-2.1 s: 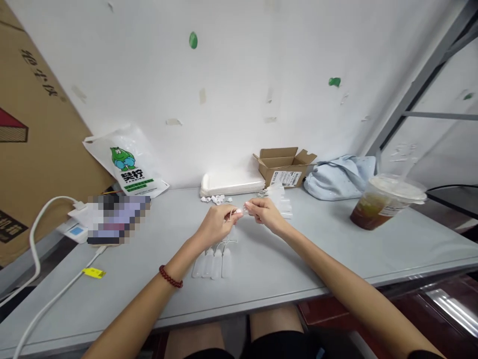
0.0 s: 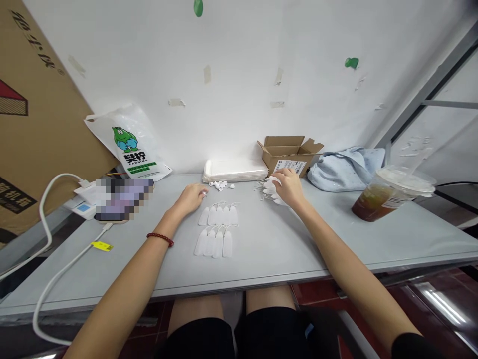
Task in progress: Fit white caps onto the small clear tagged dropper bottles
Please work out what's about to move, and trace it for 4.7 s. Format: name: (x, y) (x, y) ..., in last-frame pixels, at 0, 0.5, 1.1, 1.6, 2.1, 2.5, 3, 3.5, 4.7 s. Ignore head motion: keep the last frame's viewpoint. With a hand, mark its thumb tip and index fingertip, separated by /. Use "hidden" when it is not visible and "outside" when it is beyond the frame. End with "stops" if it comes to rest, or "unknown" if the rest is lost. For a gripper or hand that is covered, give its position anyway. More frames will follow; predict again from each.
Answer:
small clear dropper bottle: (233, 215) (233, 215) (235, 214) (241, 203) (239, 201) (237, 201) (240, 201) (238, 200) (243, 194)
small white cap: hidden (208, 187) (222, 188) (227, 192) (234, 194) (232, 195) (233, 192) stops
left hand: (204, 194)/(210, 194) (211, 192)/(212, 190) (227, 189)/(225, 187) (232, 191)/(229, 190) (237, 193)/(234, 190) (236, 195)/(235, 191) (236, 191)/(235, 192) (238, 191)/(235, 194) (239, 189)/(233, 201)
right hand: (275, 180)/(269, 177) (267, 185)/(263, 182) (237, 218)/(232, 222) (238, 210)/(235, 207) (242, 214)/(235, 214) (242, 211)/(240, 216) (241, 201)/(243, 198) (242, 200)/(244, 198) (248, 187)/(250, 195)

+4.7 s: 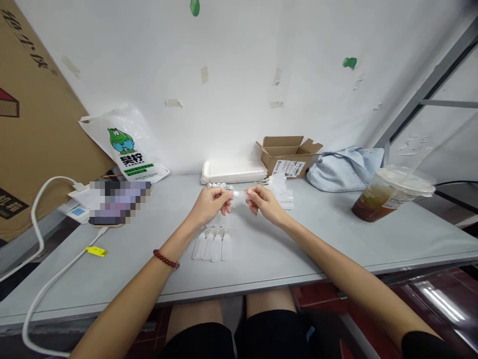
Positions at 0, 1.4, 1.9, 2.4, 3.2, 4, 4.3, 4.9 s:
small clear dropper bottle: (242, 195) (243, 195) (272, 175) (269, 180) hidden hidden hidden hidden
small clear dropper bottle: (226, 247) (226, 247) (226, 247) (226, 247) (229, 246) (237, 204) (236, 199) (236, 199)
small white cap: (235, 194) (236, 194) (266, 174) (263, 180) hidden hidden hidden hidden
small white cap: hidden hidden hidden hidden (220, 195) (233, 192) stops
left hand: (238, 191)/(232, 203) (237, 193)/(230, 203) (205, 193)/(217, 185) (207, 192)/(215, 189) (226, 200)/(224, 194) (235, 194)/(235, 190) (235, 193)/(232, 187) (233, 190)/(232, 189)
right hand: (247, 188)/(249, 197) (245, 189)/(242, 194) (275, 176)/(269, 170) (272, 178)/(265, 177) (231, 255)/(227, 256) (238, 215)/(240, 215) (240, 211)/(245, 208) (240, 205)/(249, 202)

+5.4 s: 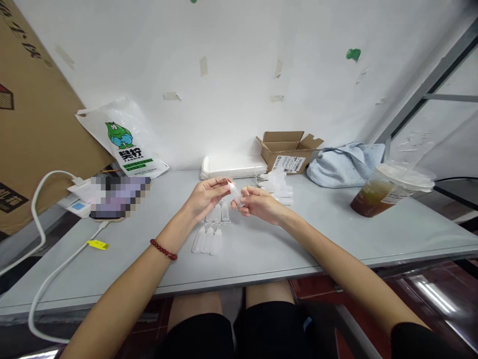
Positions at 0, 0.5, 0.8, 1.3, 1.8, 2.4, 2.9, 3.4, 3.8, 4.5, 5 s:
small clear dropper bottle: (237, 195) (240, 190) (241, 191) (242, 190) (245, 193) (267, 171) (280, 170) (277, 168) (279, 170) hidden hidden
small white cap: (231, 185) (232, 189) (233, 192) (234, 192) (237, 195) (259, 171) (273, 170) (270, 168) (272, 171) hidden hidden
left hand: (231, 186)/(232, 181) (237, 187)/(235, 191) (240, 192)/(236, 199) (239, 187)/(238, 202) (240, 195)/(235, 206) (215, 185)/(219, 186) (219, 187)/(225, 187) (220, 189)/(223, 187) (222, 190)/(222, 188) (220, 186)/(215, 182) (224, 183)/(222, 182)
right hand: (241, 201)/(249, 196) (246, 184)/(248, 184) (247, 185)/(243, 187) (248, 182)/(245, 188) (247, 183)/(258, 196) (268, 165)/(270, 172) (283, 172)/(280, 168) (277, 170)/(278, 166) (278, 171)/(277, 165) (256, 182)/(255, 178) (228, 217)/(226, 218)

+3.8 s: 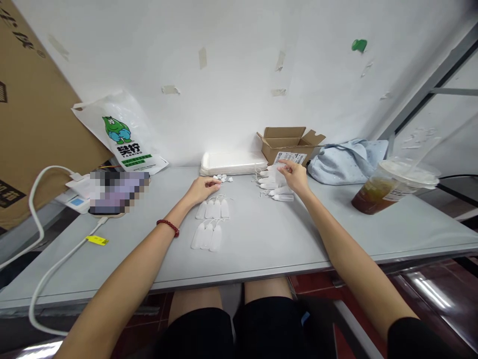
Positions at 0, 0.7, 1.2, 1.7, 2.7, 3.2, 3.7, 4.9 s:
small clear dropper bottle: (225, 208) (225, 208) (227, 208) (235, 190) (237, 186) (240, 188) (238, 191) (243, 188)
small white cap: (220, 183) (215, 179) (221, 180) (231, 181) (228, 183) (231, 185) stops
left hand: (221, 187)/(221, 185) (219, 182)/(214, 179) (224, 180)/(221, 178) (231, 182)/(230, 178) (234, 184)/(225, 184) (237, 186)/(225, 183) (238, 187)/(227, 188) (241, 192)/(236, 189)
right hand: (278, 168)/(277, 162) (256, 178)/(255, 175) (228, 213)/(225, 215) (236, 204)/(232, 205) (243, 187)/(247, 186) (244, 183)/(248, 186) (244, 185)/(245, 188) (248, 180)/(251, 184)

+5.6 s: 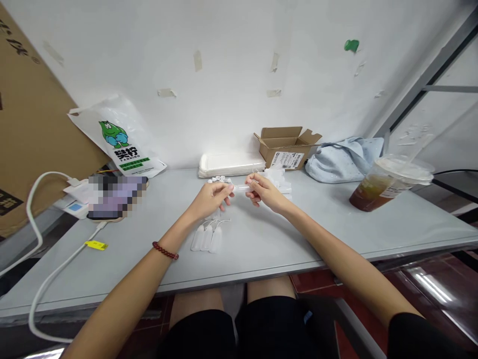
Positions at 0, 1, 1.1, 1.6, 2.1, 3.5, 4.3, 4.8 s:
small clear dropper bottle: (241, 189) (240, 189) (240, 188) (246, 174) (270, 163) hidden hidden hidden
small clear dropper bottle: (216, 239) (216, 239) (216, 239) (216, 239) (216, 239) (223, 231) (235, 195) (242, 194)
small white cap: (232, 189) (232, 190) (232, 190) (239, 175) (263, 165) hidden hidden hidden
small white cap: hidden hidden hidden hidden hidden (217, 188) (230, 188) (234, 192)
left hand: (236, 187)/(235, 196) (238, 186)/(232, 200) (241, 191)/(234, 197) (218, 183)/(219, 180) (207, 188)/(217, 185) (223, 185)/(220, 186) (231, 186)/(232, 191) (236, 188)/(234, 193)
right hand: (246, 180)/(249, 184) (243, 187)/(239, 186) (244, 185)/(241, 186) (253, 173)/(251, 173) (275, 163)/(269, 159) (223, 243)/(224, 241) (241, 208)/(235, 208) (249, 192)/(247, 194)

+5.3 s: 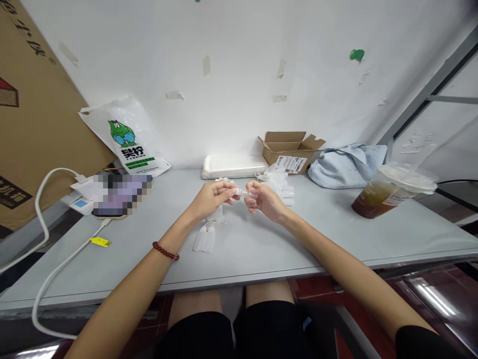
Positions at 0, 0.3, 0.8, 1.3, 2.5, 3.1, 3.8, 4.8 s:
small clear dropper bottle: (246, 196) (246, 197) (246, 198) (246, 198) (245, 193) (246, 197) (275, 176) hidden
small white cap: (238, 192) (238, 194) (237, 194) (238, 197) (237, 192) (239, 197) (269, 175) hidden
left hand: (241, 189)/(240, 192) (241, 192)/(239, 198) (243, 193)/(240, 200) (242, 193)/(238, 199) (242, 194)/(242, 198) (241, 197)/(236, 209) (213, 185)/(220, 185) (223, 183)/(227, 190)
right hand: (251, 193)/(251, 191) (250, 194)/(251, 193) (250, 193)/(251, 191) (249, 194)/(250, 192) (244, 191)/(241, 193) (243, 192)/(246, 203) (279, 176)/(276, 171) (227, 211)/(220, 204)

